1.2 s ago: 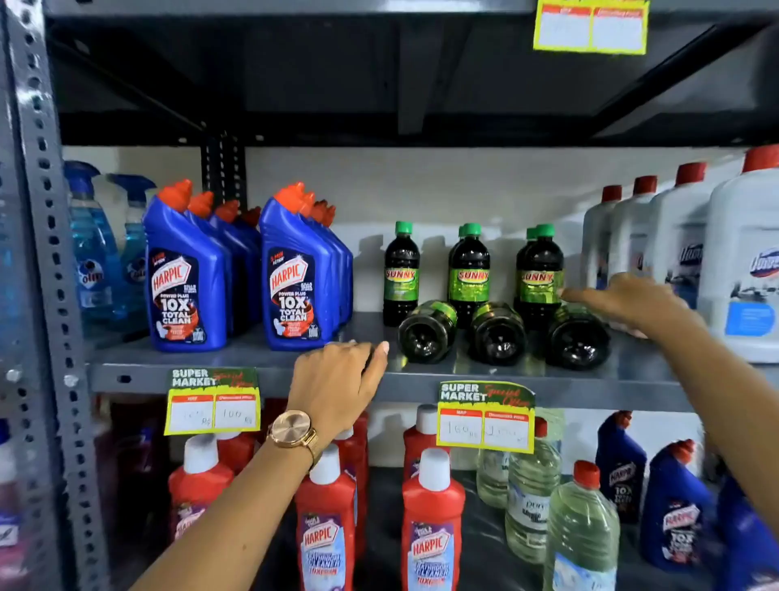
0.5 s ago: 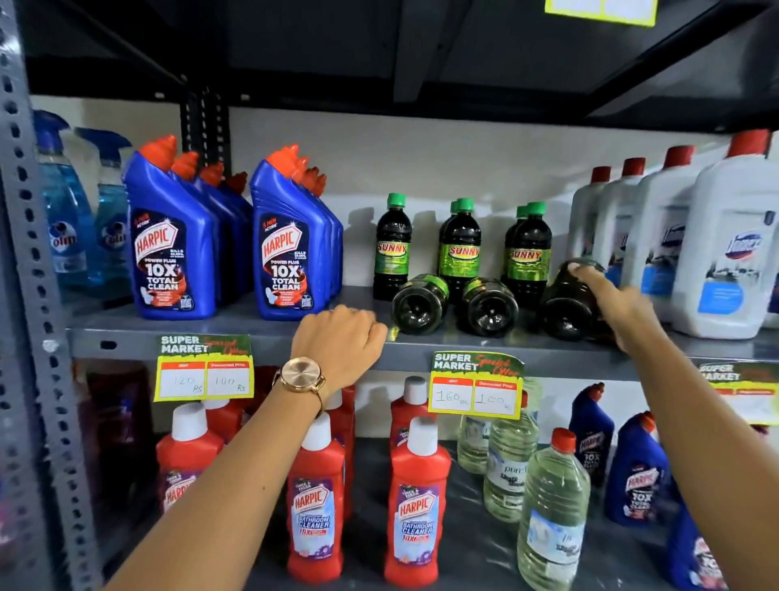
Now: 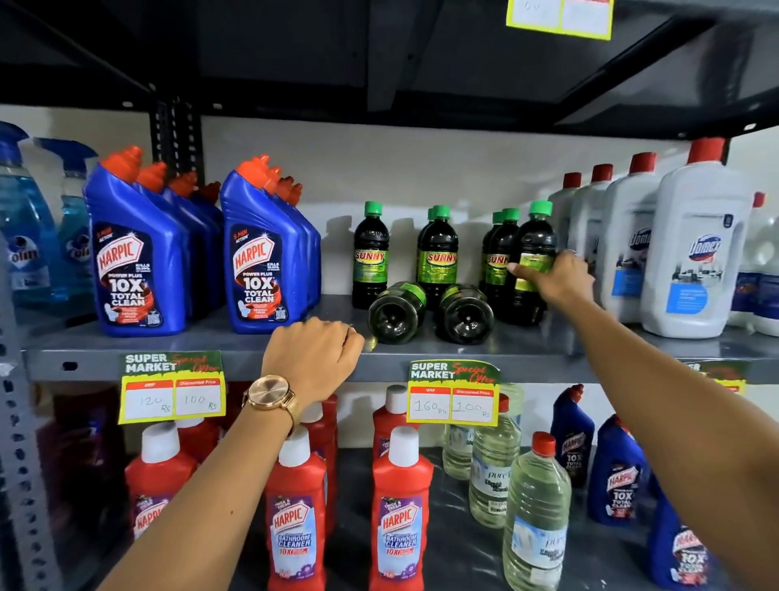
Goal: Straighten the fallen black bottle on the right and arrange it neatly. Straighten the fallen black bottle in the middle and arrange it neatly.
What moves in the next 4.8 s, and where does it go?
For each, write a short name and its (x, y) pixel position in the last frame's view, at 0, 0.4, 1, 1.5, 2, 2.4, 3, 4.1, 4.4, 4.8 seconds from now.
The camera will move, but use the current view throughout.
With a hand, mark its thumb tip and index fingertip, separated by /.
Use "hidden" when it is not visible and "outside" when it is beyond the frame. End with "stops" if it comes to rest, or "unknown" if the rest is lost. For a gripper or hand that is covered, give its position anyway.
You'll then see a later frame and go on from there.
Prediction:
black Sunny bottle with green cap: (464, 313) (464, 313) (464, 313) (464, 313) (464, 313) (467, 312) (456, 263) (451, 262) stops
right hand: (507, 263)/(549, 270) (498, 286)/(532, 274) (496, 293)/(536, 283) (498, 300)/(530, 290) (459, 256)/(481, 286) (453, 285)/(474, 310) (432, 280)/(463, 278) (429, 298)/(470, 285) (434, 294)/(457, 289) (422, 294)/(477, 278)

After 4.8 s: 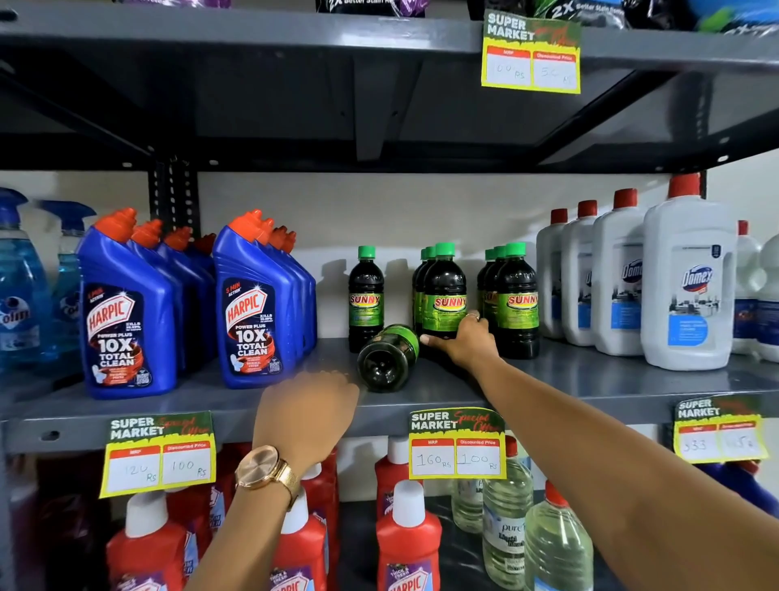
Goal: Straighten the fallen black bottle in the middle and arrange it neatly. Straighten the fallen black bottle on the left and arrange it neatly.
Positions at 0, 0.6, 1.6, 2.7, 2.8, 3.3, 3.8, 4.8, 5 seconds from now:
black Sunny bottle with green cap: (388, 357) (388, 360) (369, 306) stops
left hand: (344, 378)/(335, 397) (348, 379)/(336, 397) (345, 377)/(334, 402) (347, 378)/(341, 389) (352, 378)/(343, 387) (410, 354)/(347, 329) (397, 356)/(364, 338) stops
right hand: (419, 337)/(474, 317) (371, 319)/(398, 365) (354, 328)/(377, 317) (344, 335)/(381, 319) (361, 319)/(395, 307) (422, 346)/(456, 316) stops

